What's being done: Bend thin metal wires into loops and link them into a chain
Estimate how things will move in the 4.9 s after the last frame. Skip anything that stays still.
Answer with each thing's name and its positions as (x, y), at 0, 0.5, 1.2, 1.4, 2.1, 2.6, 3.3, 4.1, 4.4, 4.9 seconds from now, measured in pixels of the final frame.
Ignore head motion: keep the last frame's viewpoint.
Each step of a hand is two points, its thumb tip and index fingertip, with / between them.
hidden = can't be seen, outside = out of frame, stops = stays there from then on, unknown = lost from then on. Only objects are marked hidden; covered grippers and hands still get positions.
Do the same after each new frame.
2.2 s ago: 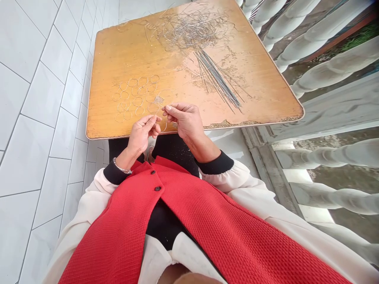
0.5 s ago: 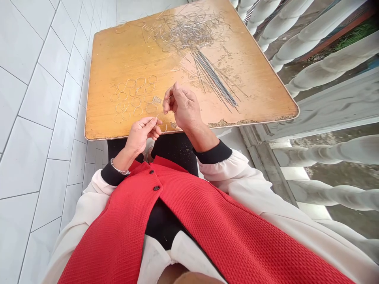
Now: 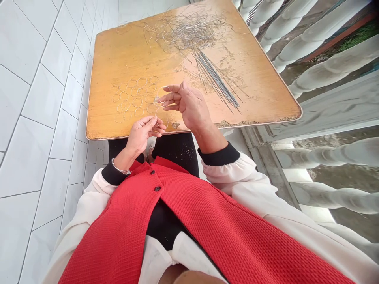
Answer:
thin metal wire loop: (162, 121) (157, 118) (151, 114) (150, 118) (154, 116) (155, 115) (151, 114) stops
left hand: (158, 113)/(160, 123) (152, 107)/(153, 113) (147, 95)/(150, 108) (149, 99)/(150, 112) (157, 108)/(155, 118) (149, 112)/(149, 116) (151, 119)/(149, 124) (152, 114)/(146, 121) (153, 115)/(150, 120) (151, 117)/(149, 122)
right hand: (177, 78)/(164, 94) (161, 119)/(158, 124) (157, 121)/(154, 122) (150, 128)/(152, 130) (151, 124)/(157, 128) (159, 117)/(160, 122) (157, 120)/(156, 124) (153, 119)/(156, 122) (155, 119)/(153, 121) (152, 121)/(154, 125)

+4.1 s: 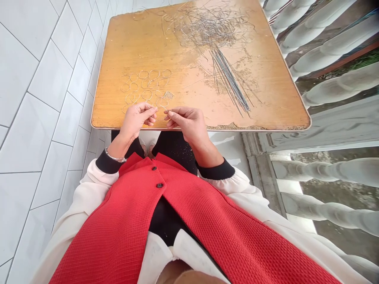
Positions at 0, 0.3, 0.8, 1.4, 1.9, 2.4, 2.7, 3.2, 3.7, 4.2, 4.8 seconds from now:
thin metal wire loop: (161, 105) (162, 105) (161, 106) (165, 99) (161, 115) (166, 120) (166, 115) (163, 109) (160, 108) (162, 108) (164, 103)
left hand: (161, 107)/(155, 114) (162, 108)/(158, 113) (159, 111)/(158, 115) (160, 112)/(159, 115) (159, 121)/(158, 123) (160, 121)/(160, 123) (160, 114)/(161, 119) (157, 108)/(158, 115) (154, 109)/(157, 115) (163, 103)/(159, 111) (159, 111)/(158, 111)
right hand: (163, 112)/(164, 116) (164, 112)/(161, 115) (160, 114)/(162, 119) (160, 107)/(163, 111) (159, 107)/(163, 116) (164, 92)/(169, 113) (166, 88)/(170, 112) (160, 94)/(165, 112) (159, 104)/(163, 113) (163, 111)/(161, 117) (159, 109)/(166, 115)

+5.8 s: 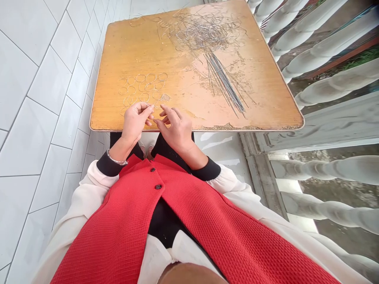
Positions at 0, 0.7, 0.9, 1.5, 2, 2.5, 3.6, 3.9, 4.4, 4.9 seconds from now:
left hand: (154, 106)/(150, 111) (154, 105)/(152, 109) (155, 109)/(152, 111) (154, 113)/(152, 113) (158, 111)/(157, 109) (157, 114)/(157, 112) (157, 110)/(153, 115) (157, 110)/(153, 114) (154, 113)/(153, 119) (159, 110)/(158, 115)
right hand: (154, 119)/(156, 107) (152, 120)/(154, 109) (156, 114)/(155, 117) (161, 114)/(159, 116) (157, 112)/(160, 115) (158, 110)/(162, 115) (158, 108)/(161, 113) (159, 111)/(157, 112) (154, 109)/(161, 116) (161, 103)/(165, 111)

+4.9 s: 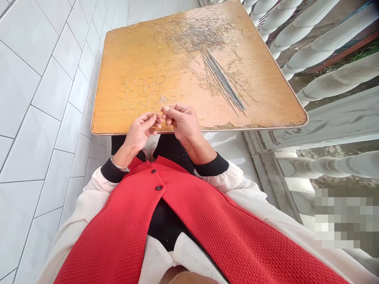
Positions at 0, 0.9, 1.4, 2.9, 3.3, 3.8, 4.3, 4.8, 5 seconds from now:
left hand: (158, 112)/(157, 117) (152, 110)/(153, 115) (157, 107)/(154, 114) (156, 105)/(152, 115) (154, 109)/(152, 115) (153, 114)/(152, 118) (156, 114)/(152, 118) (156, 117)/(150, 121) (157, 121)/(152, 124)
right hand: (159, 106)/(164, 113) (154, 112)/(161, 117) (156, 120)/(157, 117) (156, 116)/(157, 123) (160, 117)/(157, 118) (161, 116)/(158, 121) (161, 115)/(158, 122) (162, 117)/(159, 118) (158, 111)/(160, 117)

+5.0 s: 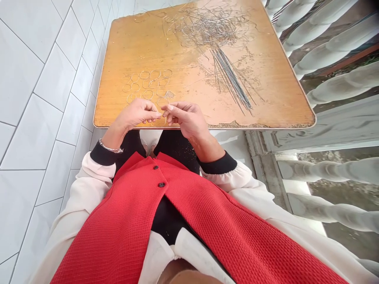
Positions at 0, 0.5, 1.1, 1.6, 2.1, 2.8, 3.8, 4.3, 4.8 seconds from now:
thin metal wire loop: (163, 110) (166, 105) (169, 101) (165, 107) (163, 115) (160, 115) (163, 117) (164, 116) (163, 113)
left hand: (161, 116)/(156, 119) (160, 125)/(160, 122) (161, 123)/(161, 120) (163, 109)/(163, 114) (165, 112)/(165, 114) (163, 107)/(163, 110) (166, 111)/(166, 114) (165, 110)/(167, 114) (162, 108)/(165, 109)
right hand: (163, 105)/(165, 112) (165, 102)/(170, 110) (166, 102)/(171, 110) (164, 103)/(170, 112) (167, 95)/(169, 99) (168, 95)/(169, 102) (167, 98)/(172, 105) (172, 92)/(175, 104) (176, 86)/(173, 100)

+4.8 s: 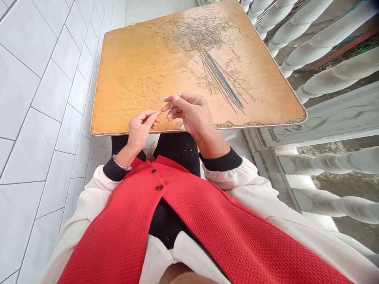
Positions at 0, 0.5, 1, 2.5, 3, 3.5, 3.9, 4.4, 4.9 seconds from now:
thin metal wire loop: (158, 118) (158, 111) (159, 105) (156, 110) (160, 115) stops
left hand: (157, 113)/(160, 114) (156, 112)/(159, 113) (156, 110)/(158, 112) (154, 104)/(155, 108) (159, 110)/(157, 116) (163, 110)/(160, 119) (161, 111)/(158, 117) (156, 107)/(154, 113) (160, 106)/(156, 114)
right hand: (167, 92)/(166, 105) (156, 112)/(158, 118) (157, 112)/(160, 118) (157, 113)/(159, 120) (161, 116)/(159, 118) (161, 115)/(159, 117) (161, 115)/(159, 119) (155, 122)/(159, 127) (154, 121)/(159, 128)

